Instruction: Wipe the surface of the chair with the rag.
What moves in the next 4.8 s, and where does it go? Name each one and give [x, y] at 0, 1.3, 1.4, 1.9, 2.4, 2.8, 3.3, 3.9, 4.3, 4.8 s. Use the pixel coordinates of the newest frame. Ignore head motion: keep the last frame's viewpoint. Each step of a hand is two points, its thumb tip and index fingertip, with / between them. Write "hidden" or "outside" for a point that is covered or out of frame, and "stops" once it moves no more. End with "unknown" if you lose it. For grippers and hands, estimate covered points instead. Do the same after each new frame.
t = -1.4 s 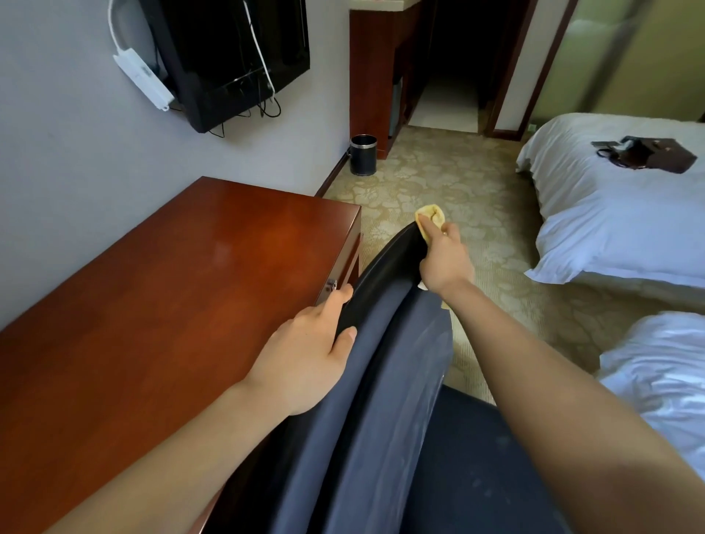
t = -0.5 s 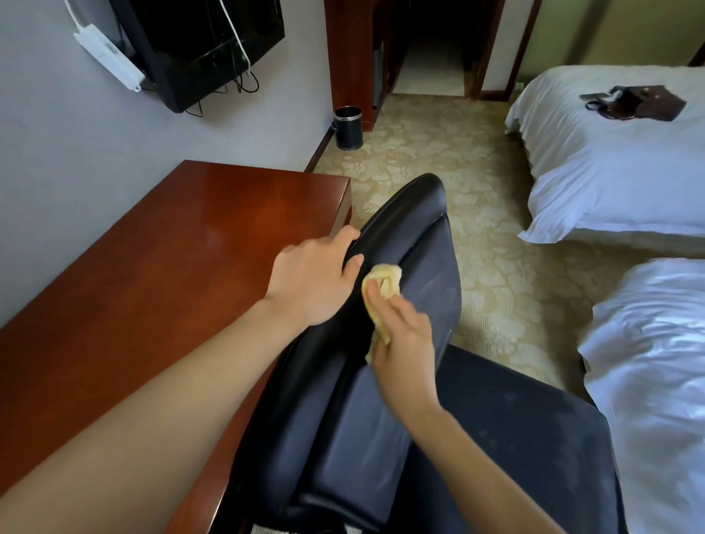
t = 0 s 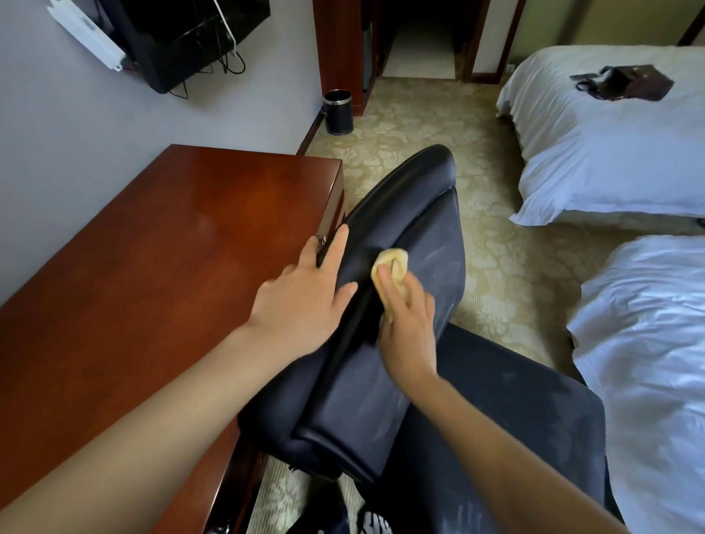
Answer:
yellow rag: [390, 270] [435, 252] [454, 233] [397, 246] [355, 333] [405, 219] [334, 253] [336, 337] [299, 253] [338, 325]
black leather office chair: [380, 363] [407, 333] [410, 324] [431, 307] [414, 323] [389, 343] [406, 317] stops
left hand: [352, 274]/[342, 216] [327, 221]/[334, 217] [328, 222]/[335, 218] [326, 220]/[335, 224] [309, 232]/[324, 246] [278, 258]/[305, 266] [278, 255]/[299, 263] [277, 258]/[296, 272] [234, 278]/[305, 291] [238, 270]/[288, 269]
right hand: [398, 320]/[379, 262] [437, 277]/[437, 233] [454, 246]/[461, 206] [386, 307]/[384, 248] [367, 389]/[336, 346] [405, 248]/[410, 194] [335, 314]/[308, 253] [348, 362]/[325, 343] [307, 304]/[273, 265] [344, 363]/[318, 348]

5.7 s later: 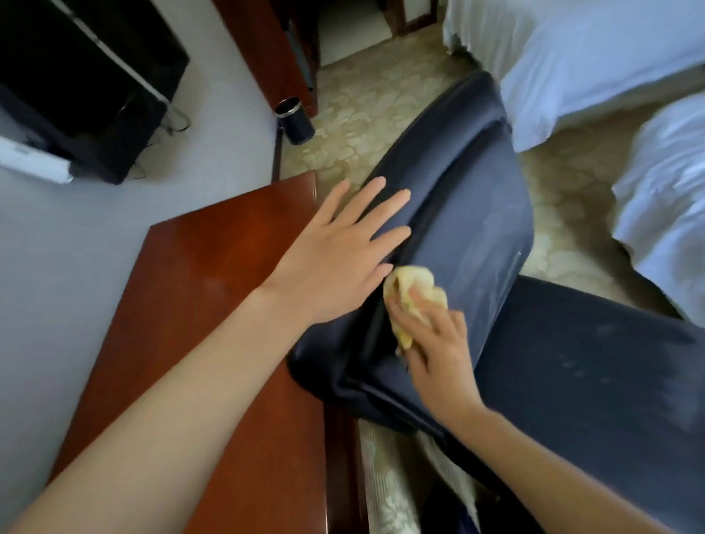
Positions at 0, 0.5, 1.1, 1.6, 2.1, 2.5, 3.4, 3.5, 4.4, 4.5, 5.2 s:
yellow rag: [412, 291] [447, 263] [525, 126] [477, 206] [523, 164] [534, 153] [556, 190] [556, 191] [504, 263] [528, 236] [466, 303]
black leather office chair: [468, 286] [490, 254] [492, 264] [526, 246] [505, 253] [504, 260] [502, 264] [499, 264] [487, 266] [490, 263] [498, 260]
left hand: [392, 259]/[404, 223] [461, 213]/[478, 176] [438, 181]/[457, 172] [447, 179]/[464, 159] [455, 177]/[471, 166] [460, 176]/[476, 160] [453, 182]/[475, 162] [454, 181]/[475, 161] [459, 174]/[480, 157] stops
right hand: [416, 348]/[394, 296] [442, 296]/[439, 252] [520, 148]/[508, 119] [463, 247]/[445, 214] [509, 189]/[520, 157] [511, 176]/[522, 139] [544, 213]/[549, 182] [545, 213]/[550, 184] [493, 292]/[501, 255] [511, 267]/[523, 234] [444, 337]/[452, 297]

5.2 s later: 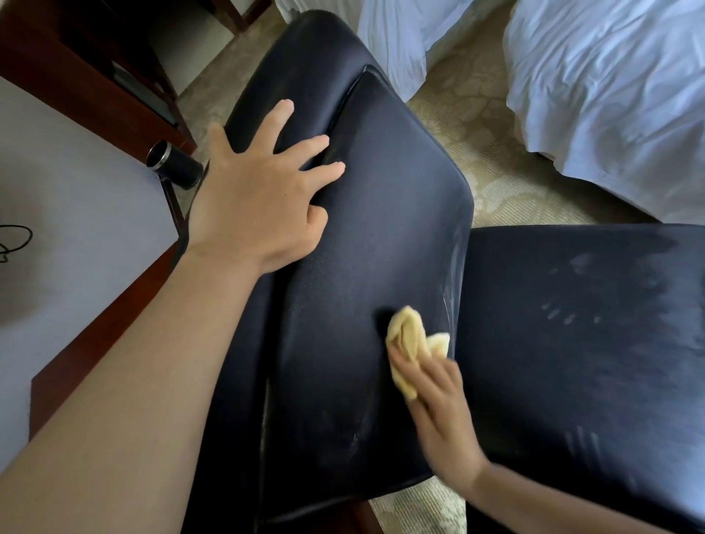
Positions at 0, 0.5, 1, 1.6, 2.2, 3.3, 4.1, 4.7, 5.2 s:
yellow rag: [411, 342] [409, 306] [346, 374] [453, 406] [344, 421] [348, 398] [419, 447] [389, 435] [469, 329]
black leather office chair: [419, 286] [444, 299] [432, 354] [420, 375] [430, 365] [426, 384] [428, 373] [432, 353] [441, 326]
left hand: [314, 197]/[332, 159] [327, 345]/[336, 295] [264, 420]/[264, 364] [262, 420]/[265, 361] [248, 425]/[264, 365] [252, 426]/[265, 363] [259, 421]/[264, 363] [255, 419]/[262, 364] [371, 356]/[378, 295]
right hand: [406, 397]/[389, 350] [421, 350]/[397, 306] [369, 435]/[326, 396] [438, 427]/[436, 384] [379, 464]/[341, 434] [360, 455]/[323, 405] [443, 472]/[430, 497] [417, 441]/[392, 463] [463, 323]/[456, 297]

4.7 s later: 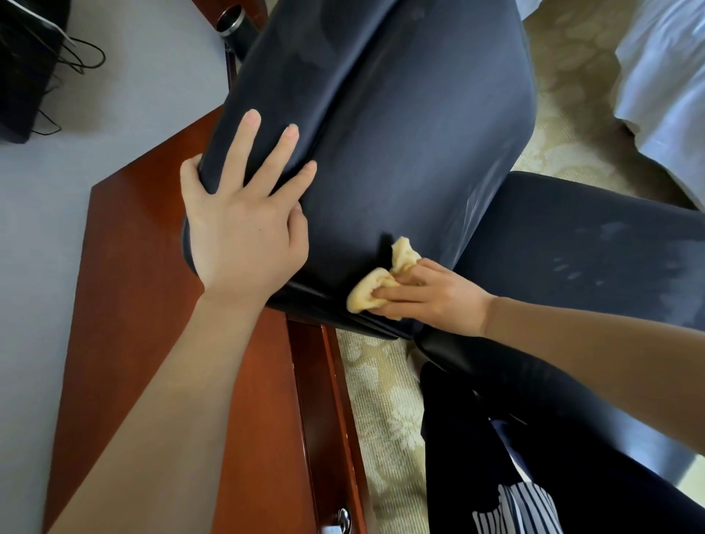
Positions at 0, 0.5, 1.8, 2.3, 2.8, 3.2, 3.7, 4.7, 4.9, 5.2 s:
yellow rag: [380, 281] [479, 223] [479, 154] [409, 355] [428, 304] [477, 132] [480, 216] [509, 144] [481, 222] [450, 285]
black leather office chair: [443, 193] [458, 185] [436, 228] [450, 211] [448, 210] [432, 232] [445, 208] [452, 206] [452, 207] [467, 207]
left hand: [290, 192]/[305, 158] [391, 192]/[415, 142] [433, 159]/[452, 131] [433, 163]/[458, 131] [433, 168]/[454, 135] [434, 164]/[453, 134] [433, 163]/[452, 133] [430, 162]/[453, 135] [427, 162]/[448, 133] [463, 160]/[461, 142]
right hand: [400, 294]/[375, 299] [476, 215]/[479, 192] [481, 143]/[479, 135] [419, 340]/[416, 334] [444, 276]/[440, 277] [468, 140]/[469, 124] [474, 221]/[473, 219] [509, 143]/[516, 139] [477, 222]/[479, 222] [462, 261]/[458, 264]

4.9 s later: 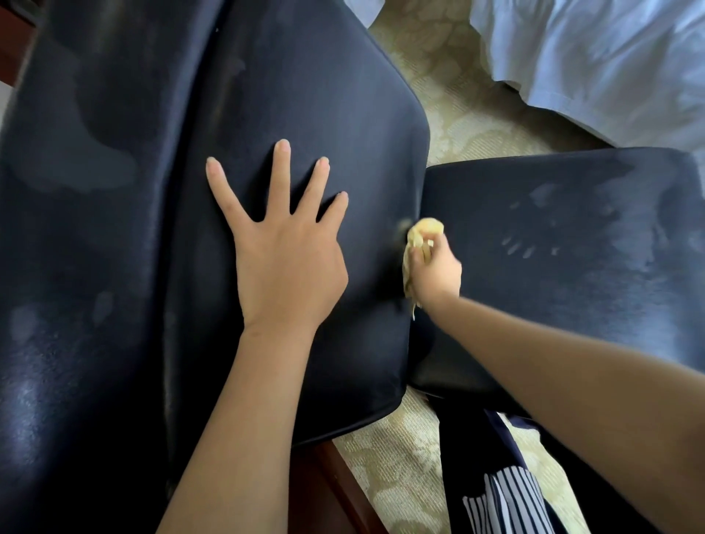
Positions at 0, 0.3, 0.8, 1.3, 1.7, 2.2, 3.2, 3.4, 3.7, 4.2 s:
yellow rag: [419, 244] [416, 323] [431, 134] [428, 225] [416, 324] [433, 133] [427, 190] [421, 241] [418, 312] [425, 180]
black leather office chair: [380, 264] [396, 254] [382, 236] [386, 236] [388, 238] [385, 225] [390, 218] [390, 220] [393, 222] [387, 216]
left hand: [328, 226]/[339, 182] [369, 205]/[359, 183] [397, 131]/[410, 89] [394, 129]/[413, 77] [393, 130]/[412, 78] [386, 129]/[402, 70] [392, 120]/[399, 49] [392, 120]/[396, 52] [391, 121]/[397, 52] [392, 122]/[409, 55]
right hand: [415, 247]/[417, 244] [417, 293]/[415, 296] [427, 139]/[433, 118] [421, 233]/[419, 227] [416, 308]/[408, 299] [432, 143]/[432, 103] [432, 183]/[421, 168] [419, 212]/[408, 220] [412, 282]/[402, 287] [435, 158]/[424, 139]

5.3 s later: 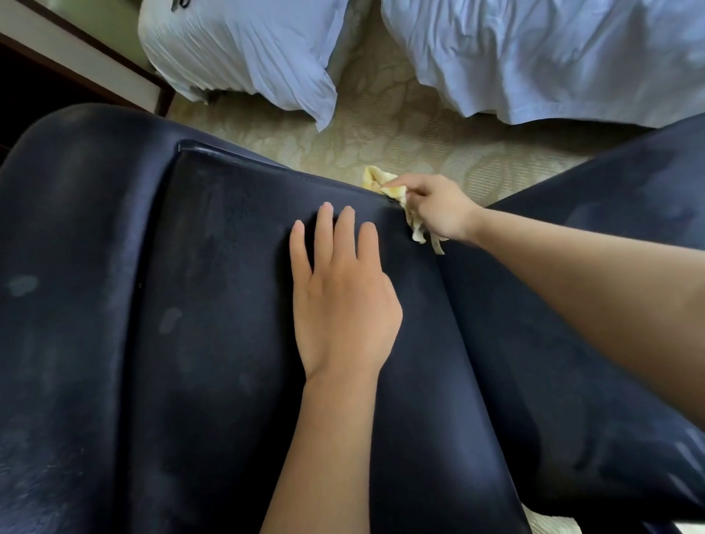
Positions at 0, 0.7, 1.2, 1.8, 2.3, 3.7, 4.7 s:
yellow rag: [401, 198] [452, 308] [492, 415] outside outside [495, 424] outside
black leather office chair: [419, 363] [422, 361] [457, 343] [501, 491] [486, 478] [452, 442] [467, 406]
left hand: [368, 265]/[360, 231] [365, 266]/[353, 232] [471, 392]/[449, 344] outside/[499, 515] outside/[497, 521] outside/[466, 496] outside/[466, 481]
right hand: [416, 191]/[384, 188] [449, 305]/[427, 293] [489, 398]/[463, 377] outside outside [489, 410]/[470, 386] outside/[496, 490]

